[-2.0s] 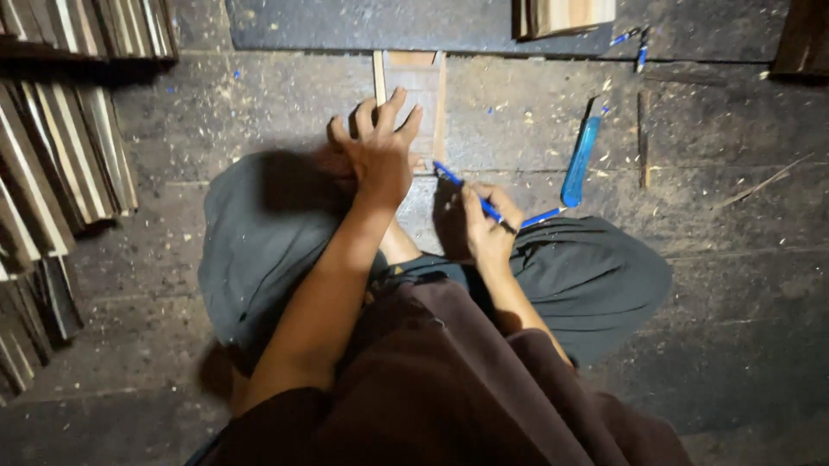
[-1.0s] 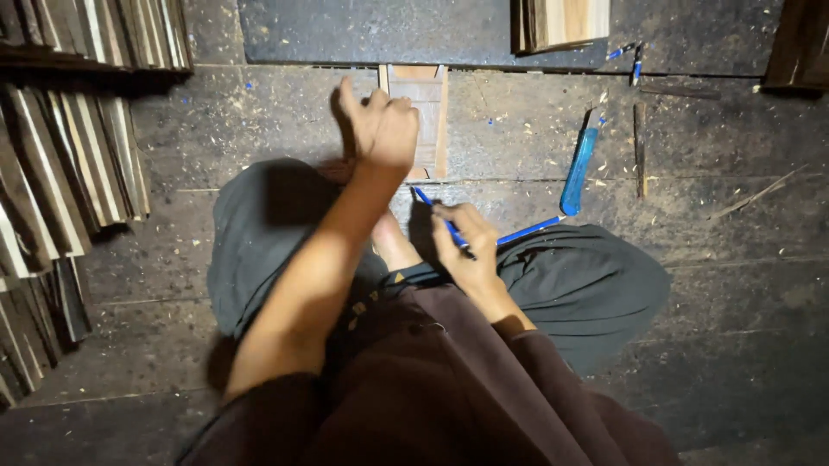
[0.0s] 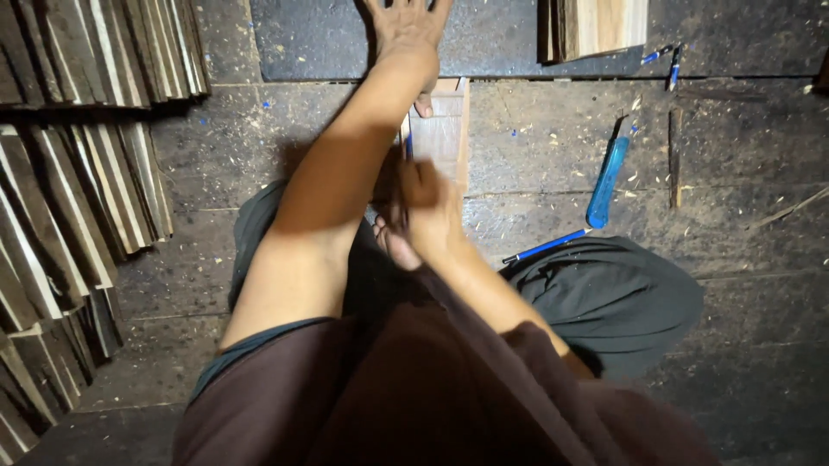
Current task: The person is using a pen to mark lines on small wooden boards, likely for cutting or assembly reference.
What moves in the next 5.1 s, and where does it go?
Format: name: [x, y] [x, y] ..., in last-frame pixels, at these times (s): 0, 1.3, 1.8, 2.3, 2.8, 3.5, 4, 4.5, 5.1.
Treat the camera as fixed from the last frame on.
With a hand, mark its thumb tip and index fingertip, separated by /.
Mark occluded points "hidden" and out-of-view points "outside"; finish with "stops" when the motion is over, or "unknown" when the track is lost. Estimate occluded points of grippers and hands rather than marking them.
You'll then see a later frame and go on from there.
blue pen: [409, 155] [429, 248] [516, 162] [460, 105] [460, 68] [465, 71] [462, 76] [457, 63] [461, 247]
thin notched template with lines: [437, 137] [444, 130] [425, 135] [431, 137] [428, 132] [425, 126] [433, 139] [432, 140] [443, 151]
left hand: [422, 108]/outside [430, 100]/outside [425, 170]/[428, 123] [429, 164]/[432, 124] [428, 132]/[428, 115] [428, 125]/[426, 108] [433, 149]/[432, 128] [434, 142]/[434, 127] [433, 156]/[438, 139]
right hand: [403, 182]/[403, 166] [426, 246]/[429, 240] [497, 154]/[504, 158] [443, 97]/[449, 98] [441, 66]/[450, 74] [466, 71]/[458, 61] [444, 73]/[452, 79] [458, 75]/[462, 77] [451, 240]/[455, 238]

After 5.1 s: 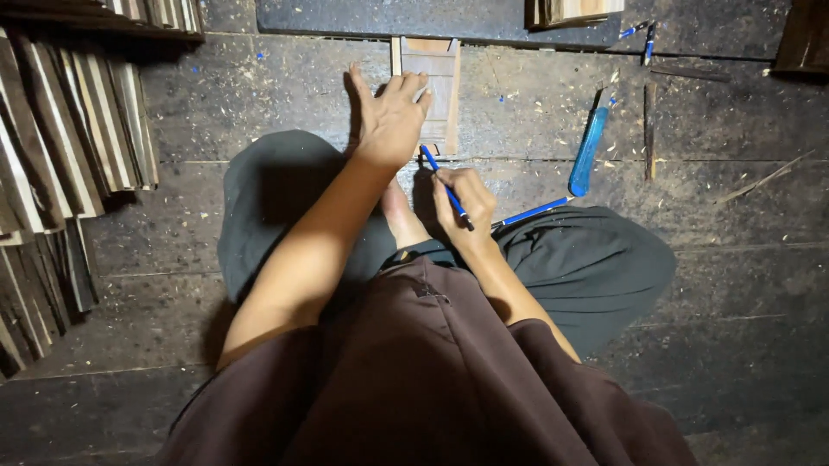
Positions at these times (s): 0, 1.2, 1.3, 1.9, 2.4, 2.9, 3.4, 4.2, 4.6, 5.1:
blue pen: [447, 188] [449, 212] [440, 224] [399, 71] [471, 238] [509, 192] [501, 177] [523, 160] [524, 154] [533, 150]
thin notched template with lines: [429, 98] [429, 105] [432, 98] [435, 64] [431, 85] [505, 123] stops
left hand: [419, 112]/[424, 96] [418, 126]/[420, 116] [426, 127]/[424, 120] [455, 90]/[449, 86] [452, 111]/[437, 99] [446, 273]/[439, 248] [452, 244]/[447, 241] [409, 249]/[405, 234] [433, 152]/[403, 117] [467, 139]/[429, 88]
right hand: [438, 181]/[441, 179] [440, 204]/[441, 198] [428, 209]/[429, 202] [389, 207]/[399, 194] [462, 220]/[461, 218] [511, 184]/[517, 174] [502, 164]/[499, 163] [517, 152]/[516, 147] [520, 146]/[521, 142] [520, 141]/[523, 139]

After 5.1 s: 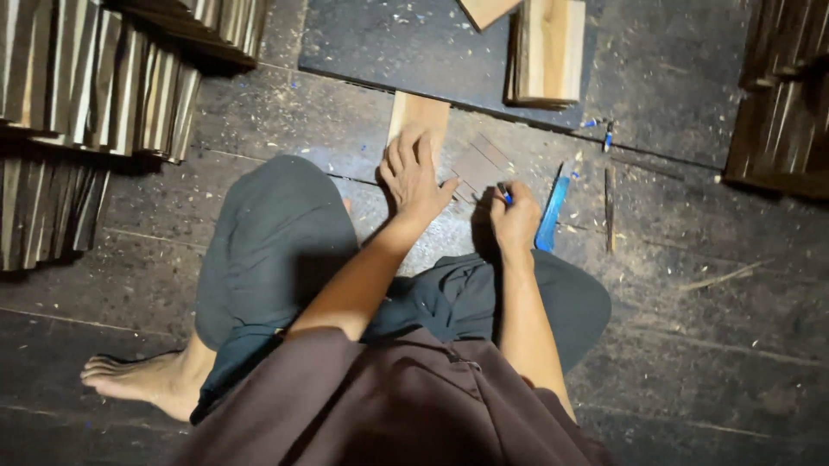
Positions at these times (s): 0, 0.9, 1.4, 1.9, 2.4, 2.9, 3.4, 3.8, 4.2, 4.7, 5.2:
blue pen: [508, 198] [520, 209] [529, 210] [528, 203] [556, 106] [502, 175] [453, 217] [464, 216] [468, 215] [465, 184] [485, 182]
thin notched template with lines: [477, 168] [477, 168] [477, 168] [477, 168] [477, 168] [477, 168] [477, 168] [477, 168] [477, 168] [477, 168] [468, 92]
small reddish wooden board: [416, 135] [148, 229] [158, 209] [139, 211] stops
small pale wooden board: [552, 49] [552, 49] [552, 49] [552, 49] [547, 34] [524, 57] [438, 126] [426, 140] [433, 137] [421, 135] [419, 114]
left hand: [453, 180]/[427, 132] [178, 281]/[102, 220] [182, 235]/[154, 209] [194, 210]/[173, 187] [420, 194]/[432, 166] [422, 160]/[421, 140] [406, 129]/[413, 130] [418, 148]/[421, 127] [411, 142]/[413, 129] [401, 153]/[388, 118] [410, 169]/[396, 104]
right hand: [497, 189]/[501, 188] [508, 200]/[511, 198] [517, 200]/[520, 203] [514, 190]/[524, 187] [509, 84]/[572, 62] [580, 122]/[523, 106] [454, 188]/[455, 164] [452, 185]/[464, 174] [452, 185]/[466, 175] [446, 179]/[458, 169] [454, 163]/[491, 150]

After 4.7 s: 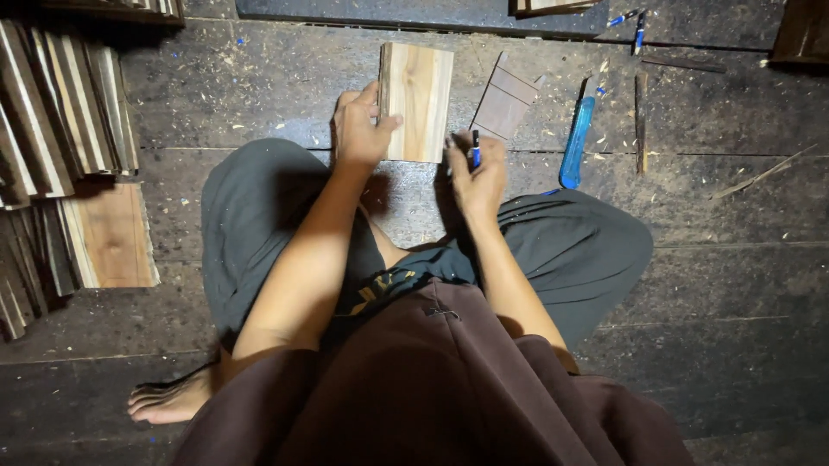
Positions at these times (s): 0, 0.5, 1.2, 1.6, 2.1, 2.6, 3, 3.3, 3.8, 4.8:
blue pen: [477, 155] [498, 144] [442, 144] [448, 137] [448, 134] [510, 137] [483, 89] [470, 87] [463, 90] [495, 149]
thin notched template with lines: [506, 100] [497, 87] [426, 79] [421, 83] [421, 83] [415, 83] [414, 85] [416, 84] [416, 85] [491, 81]
small pale wooden board: [416, 102] [411, 77] [420, 83] [414, 82] [417, 84] [411, 85] stops
left hand: [395, 126]/[373, 84] [408, 142]/[380, 66] [394, 130]/[387, 75] [400, 157]/[395, 74] [407, 154]/[395, 74] [420, 140]/[405, 79] [419, 141]/[409, 86] [417, 140]/[407, 85] [417, 139]/[405, 84] [381, 114]/[380, 79]
right hand: [454, 152]/[467, 138] [459, 127]/[501, 104] [403, 125]/[440, 95] [425, 138]/[445, 106] [427, 134]/[444, 103] [528, 115]/[503, 108] [485, 75]/[473, 74] [475, 76]/[460, 68] [471, 81]/[455, 71] [458, 122]/[489, 102]

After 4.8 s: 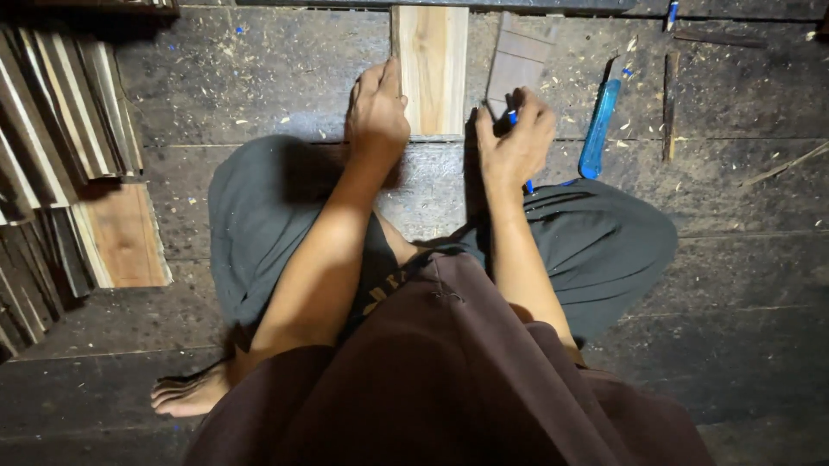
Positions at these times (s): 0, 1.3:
small pale wooden board: [429, 71] [446, 67]
left hand: [395, 100]/[394, 60] [403, 79]/[432, 78]
right hand: [480, 110]/[516, 89] [467, 118]/[478, 105]

